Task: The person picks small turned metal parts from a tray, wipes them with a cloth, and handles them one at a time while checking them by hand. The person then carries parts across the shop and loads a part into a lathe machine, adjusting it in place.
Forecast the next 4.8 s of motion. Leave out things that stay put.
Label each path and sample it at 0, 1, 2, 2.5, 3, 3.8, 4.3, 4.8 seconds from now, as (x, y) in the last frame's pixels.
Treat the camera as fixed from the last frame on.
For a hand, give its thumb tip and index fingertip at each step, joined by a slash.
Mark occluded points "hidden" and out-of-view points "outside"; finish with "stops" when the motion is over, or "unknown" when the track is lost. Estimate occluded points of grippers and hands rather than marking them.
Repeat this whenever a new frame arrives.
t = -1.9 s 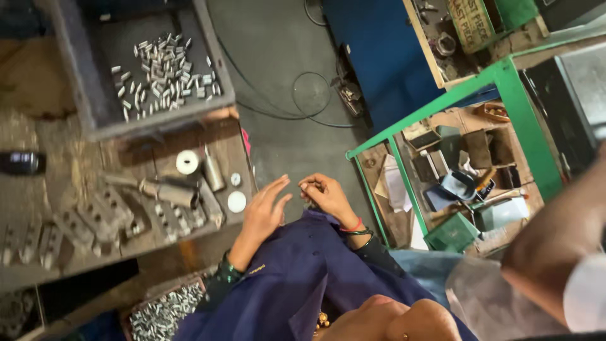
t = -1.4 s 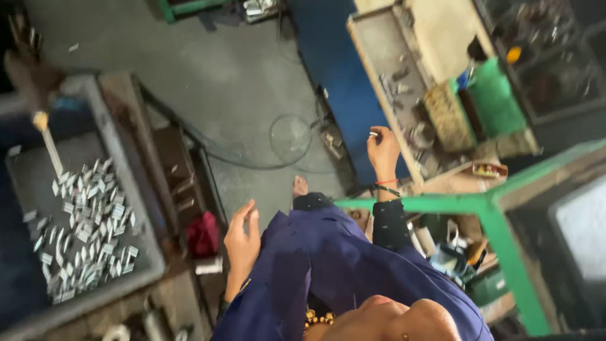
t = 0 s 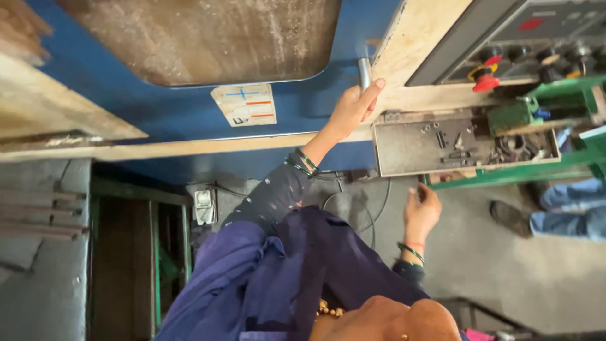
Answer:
small cylindrical metal blank: (418, 192) (404, 93) hidden hidden hidden hidden hidden hidden
small shiny turned metal sleeve: hidden hidden outside outside outside (228, 38) (135, 93) (95, 113)
blue sliding lathe door with window and handle: (213, 62) (3, 62) outside stops
left hand: (379, 85)/(368, 111) (101, 131)/(121, 144) outside outside outside (240, 35)/(229, 35) (141, 88)/(142, 87) (45, 139)/(50, 145)
right hand: (412, 192)/(420, 188) (379, 82)/(418, 79) unknown

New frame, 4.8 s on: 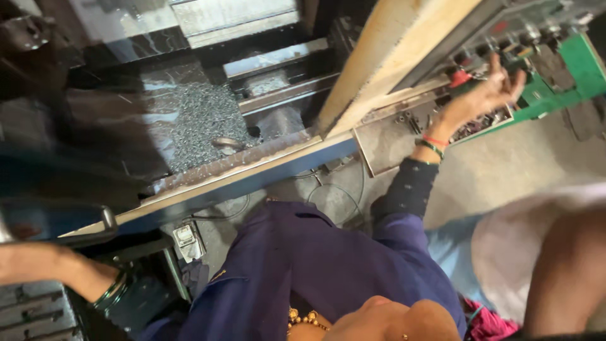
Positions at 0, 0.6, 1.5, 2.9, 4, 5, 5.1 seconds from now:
small cylindrical metal blank: hidden hidden (227, 85) (99, 54) (71, 10) (65, 17) (60, 16)
small shiny turned metal sleeve: (48, 210) outside outside outside outside stops
right hand: (414, 260)/(443, 276) (288, 80)/(292, 65) (219, 87)/(216, 81) (75, 26)/(72, 29) outside/(62, 1) outside (51, 3)/(62, 7)

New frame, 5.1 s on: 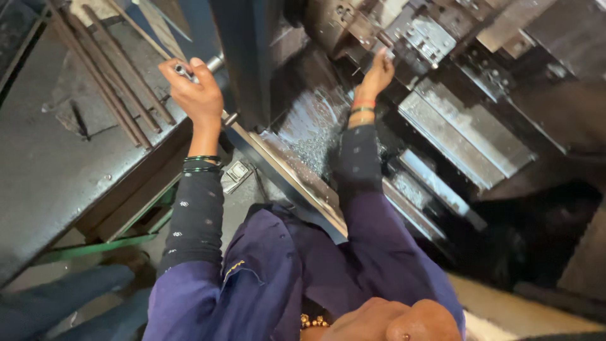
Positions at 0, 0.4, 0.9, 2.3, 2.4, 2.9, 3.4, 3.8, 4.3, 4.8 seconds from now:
small shiny turned metal sleeve: (184, 72) (244, 129) (317, 198) (426, 268) (419, 271) outside outside outside outside outside
blue sliding lathe door with window and handle: (218, 47) (230, 55) (370, 166) (433, 239) (415, 263) stops
left hand: (194, 59)/(185, 64) (191, 66)/(194, 66) (331, 205)/(327, 197) (438, 281)/(438, 275) (425, 279)/(432, 275) outside outside outside outside outside
right hand: (391, 34)/(391, 39) (368, 206)/(387, 197) outside outside outside outside outside outside outside outside

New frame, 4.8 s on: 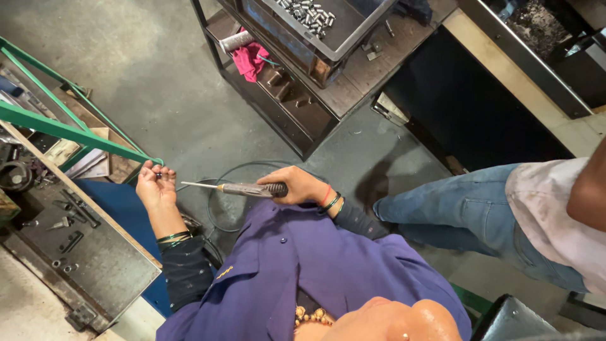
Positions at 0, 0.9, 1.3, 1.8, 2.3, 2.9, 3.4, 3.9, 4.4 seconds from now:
small shiny turned metal sleeve: (157, 175) (159, 172) (153, 173) (154, 172) (178, 196) (197, 195) (205, 186) (216, 194) (226, 201)
air blow gun with long nozzle and hose: (250, 189) (252, 183) (252, 171) (254, 160) (284, 59) (320, 13) (308, 33) stops
left hand: (142, 160)/(147, 156) (145, 160)/(148, 156) (143, 164)/(141, 157) (141, 161)/(144, 154) (168, 183)/(169, 181) (189, 186)/(188, 182) (212, 181)/(207, 176) (225, 191)/(219, 184) (234, 196)/(227, 188)
right hand: (276, 201)/(259, 183) (279, 194)/(261, 177) (279, 189)/(261, 170) (281, 177)/(262, 159) (288, 95)/(291, 85) (300, 22)/(322, 11) (307, 132)/(315, 118) (301, 174)/(302, 166) (273, 242)/(268, 230)

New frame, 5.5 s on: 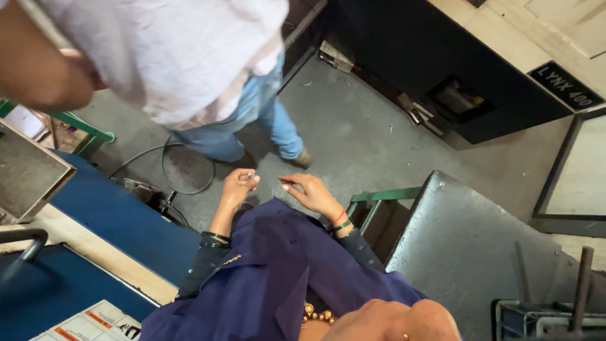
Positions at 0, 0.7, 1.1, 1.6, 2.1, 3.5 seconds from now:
small shiny turned metal sleeve: (248, 177) (257, 155) (250, 129) (231, 88) (248, 109) (263, 76)
small metal gauge block: outside outside outside outside hidden (272, 54)
left hand: (260, 175)/(255, 168) (269, 153)/(264, 148) (262, 125)/(256, 122) (240, 78)/(233, 76) (244, 96)/(236, 102) (266, 63)/(260, 66)
right hand: (284, 188)/(280, 178) (310, 162)/(307, 153) (306, 121)/(304, 117) (276, 11)/(279, 8) outside (267, 46)/(263, 50)

